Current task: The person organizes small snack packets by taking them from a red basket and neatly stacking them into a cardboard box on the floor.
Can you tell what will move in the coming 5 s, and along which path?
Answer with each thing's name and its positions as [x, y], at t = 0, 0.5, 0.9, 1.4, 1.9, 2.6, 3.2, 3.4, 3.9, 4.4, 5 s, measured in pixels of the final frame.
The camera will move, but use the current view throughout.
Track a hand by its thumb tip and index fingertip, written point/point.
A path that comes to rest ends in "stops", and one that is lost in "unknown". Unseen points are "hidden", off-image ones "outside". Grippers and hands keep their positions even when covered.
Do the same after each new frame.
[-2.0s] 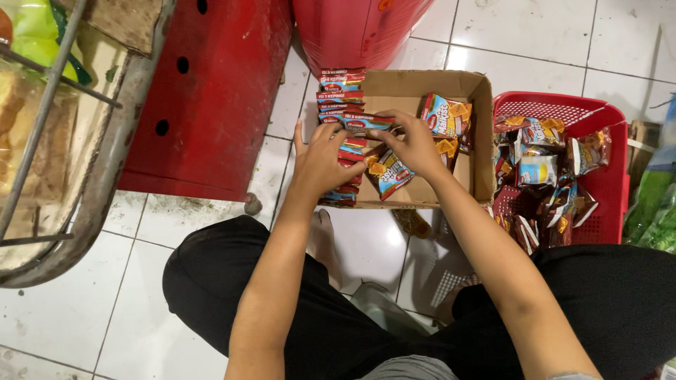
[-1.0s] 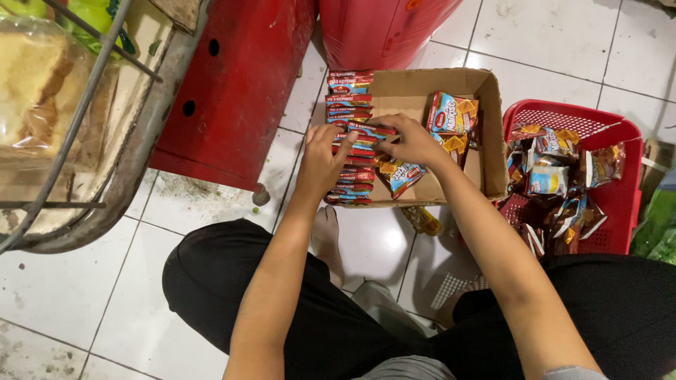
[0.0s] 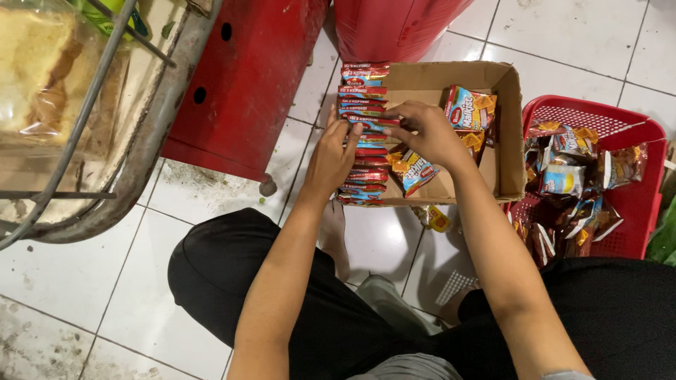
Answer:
blue and brown snack packet: [374, 122] [365, 122] [357, 126] [363, 122] [360, 116] [362, 123] [362, 123] [362, 123] hidden hidden hidden
blue and brown snack packet: [412, 171] [412, 171] [412, 171] [412, 171] [412, 171] [412, 171] [412, 171] [401, 170] [413, 163] [424, 109] [384, 82]
left hand: [358, 123]/[354, 128] [333, 121]/[334, 112] [333, 131]/[328, 103] [343, 134]/[332, 102] [344, 132]/[333, 100] [353, 131]/[351, 98] [350, 134]/[338, 109] [356, 133]/[341, 105] [380, 116]/[372, 77] [380, 114]/[362, 80] [380, 113]/[364, 80]
right hand: [385, 131]/[383, 113] [380, 132]/[378, 116] [376, 127]/[382, 113] [376, 116]/[389, 120] [368, 110]/[392, 101] [369, 123]/[385, 108] [395, 127]/[400, 95] [395, 188]/[388, 139] [410, 172]/[418, 148] [423, 122]/[440, 101] [399, 90]/[394, 60]

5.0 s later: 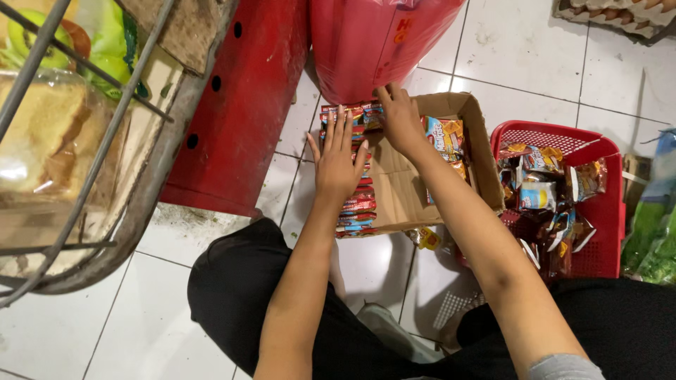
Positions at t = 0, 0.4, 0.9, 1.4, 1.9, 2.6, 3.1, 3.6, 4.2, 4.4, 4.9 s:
blue and brown snack packet: [367, 115] [378, 116] [382, 104] stops
blue and brown snack packet: [445, 135] [445, 135] [438, 145] [388, 119] [387, 121] [389, 115] stops
blue and brown snack packet: hidden hidden hidden [446, 145] [446, 145] [429, 146] [386, 131] [393, 128] stops
blue and brown snack packet: [449, 177] [449, 177] [449, 177] [449, 177] [449, 177] [449, 177] [449, 177] [449, 177] [408, 146] [402, 140] [400, 139]
left hand: [365, 144]/[347, 114] [370, 145]/[356, 113] [376, 162]/[364, 119] [374, 158]/[359, 119] [384, 159]/[367, 118] [382, 159]/[362, 119] [382, 156]/[361, 118] [381, 156]/[376, 121] [381, 153]/[370, 116] [380, 158]/[383, 124] [381, 158]/[378, 123]
right hand: [382, 119]/[375, 92] [393, 123]/[396, 80] [428, 156]/[437, 124] [380, 132]/[401, 113] [382, 139]/[395, 121] [438, 154]/[440, 133] [386, 140]/[397, 120] [430, 183]/[420, 154] [394, 152]/[405, 133] [386, 148]/[402, 122] [388, 148]/[400, 107]

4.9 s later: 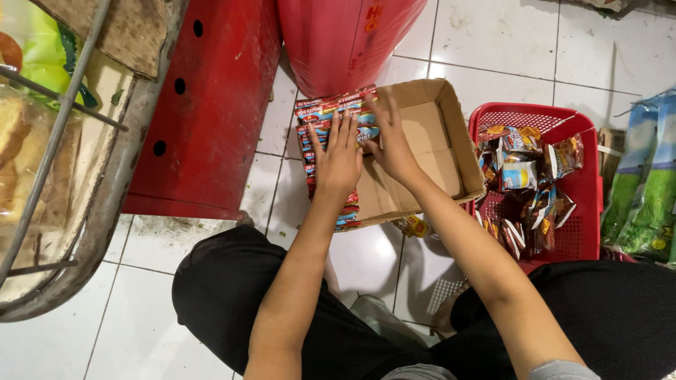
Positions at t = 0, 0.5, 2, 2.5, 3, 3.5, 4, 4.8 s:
blue and brown snack packet: hidden hidden [505, 189] [508, 160] [493, 146] [453, 136] [415, 159] [426, 167]
blue and brown snack packet: hidden hidden hidden hidden [483, 190] [551, 142] [476, 164] [358, 145]
blue and brown snack packet: hidden hidden hidden [529, 182] [535, 168] [481, 164] [430, 187] hidden
left hand: [360, 151]/[354, 116] [368, 149]/[353, 114] [490, 195]/[497, 151] [504, 167]/[490, 143] [485, 156]/[469, 136] [452, 140]/[433, 132] [420, 169]/[410, 153] [346, 143]/[328, 115]
right hand: [366, 141]/[373, 97] [371, 147]/[391, 99] [517, 195]/[521, 187] [547, 166]/[541, 154] [464, 211]/[468, 202] [525, 163]/[543, 143] [466, 164]/[474, 150] [365, 152]/[376, 137]

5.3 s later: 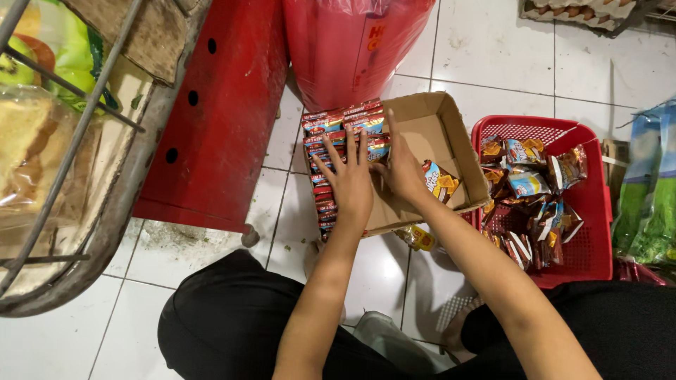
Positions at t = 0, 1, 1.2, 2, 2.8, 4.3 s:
blue and brown snack packet: [439, 182] [436, 184] [442, 190] [380, 151] [380, 162] [380, 162]
blue and brown snack packet: hidden [426, 185] [426, 185] [426, 185] [410, 179] [370, 176]
left hand: [363, 167]/[363, 128] [369, 169]/[358, 132] [374, 162]/[358, 132] [374, 172]/[373, 134] [367, 157]/[365, 134] [462, 207]/[490, 177]
right hand: [373, 169]/[393, 114] [435, 199]/[440, 144] [437, 201]/[443, 165] [375, 172]/[390, 150] [412, 189]/[418, 170] [479, 231]/[492, 205]

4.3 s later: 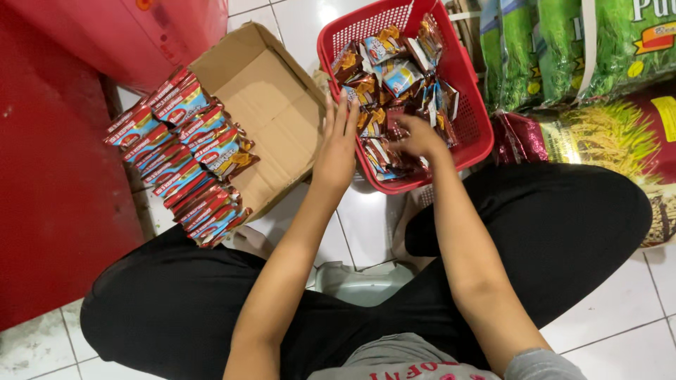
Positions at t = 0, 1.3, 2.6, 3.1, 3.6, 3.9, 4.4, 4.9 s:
blue and brown snack packet: hidden [422, 85] [207, 172] [236, 168] [239, 159] [236, 158] [220, 163] [198, 170]
blue and brown snack packet: hidden hidden [146, 182] [162, 183] [164, 184] [155, 181] [198, 174] [233, 170]
blue and brown snack packet: hidden hidden hidden hidden hidden hidden [86, 218] [72, 228]
left hand: [344, 143]/[355, 98] [398, 148]/[385, 103] [140, 184]/[105, 169] [140, 175]/[122, 167] [136, 176]/[124, 162] [128, 177]/[119, 165] [160, 165]/[160, 157] [114, 180]/[120, 179]
right hand: [387, 150]/[391, 117] [433, 96]/[443, 73] [222, 179]/[225, 159] [240, 182]/[245, 151] [238, 177]/[248, 153] [234, 181]/[233, 149] [205, 177]/[212, 139] [236, 184]/[245, 153]

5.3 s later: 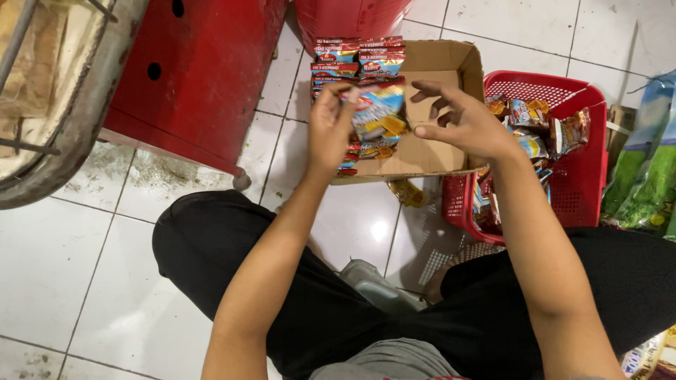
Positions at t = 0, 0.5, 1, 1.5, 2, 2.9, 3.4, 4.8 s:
blue and brown snack packet: [378, 110] [387, 150] [397, 140] [379, 146] stops
blue and brown snack packet: hidden hidden hidden hidden [472, 121] [462, 97] [471, 97] [468, 85]
blue and brown snack packet: hidden hidden hidden hidden hidden [483, 116] [532, 73] [461, 103]
blue and brown snack packet: hidden [537, 109] [537, 109] [537, 109] [537, 109] [537, 109] [537, 109] [547, 68]
left hand: [358, 94]/[359, 89] [378, 133]/[380, 103] [380, 151]/[382, 108] [493, 134]/[515, 101] [486, 141]/[494, 113] [462, 104]/[455, 92] [455, 93]/[458, 96] [463, 107]/[445, 98]
right hand: [412, 135]/[414, 85] [385, 158]/[406, 139] [388, 156]/[404, 126] [526, 122]/[544, 105] [465, 151]/[477, 137] [473, 115]/[482, 109] [553, 99]/[567, 87] [590, 64]/[580, 69]

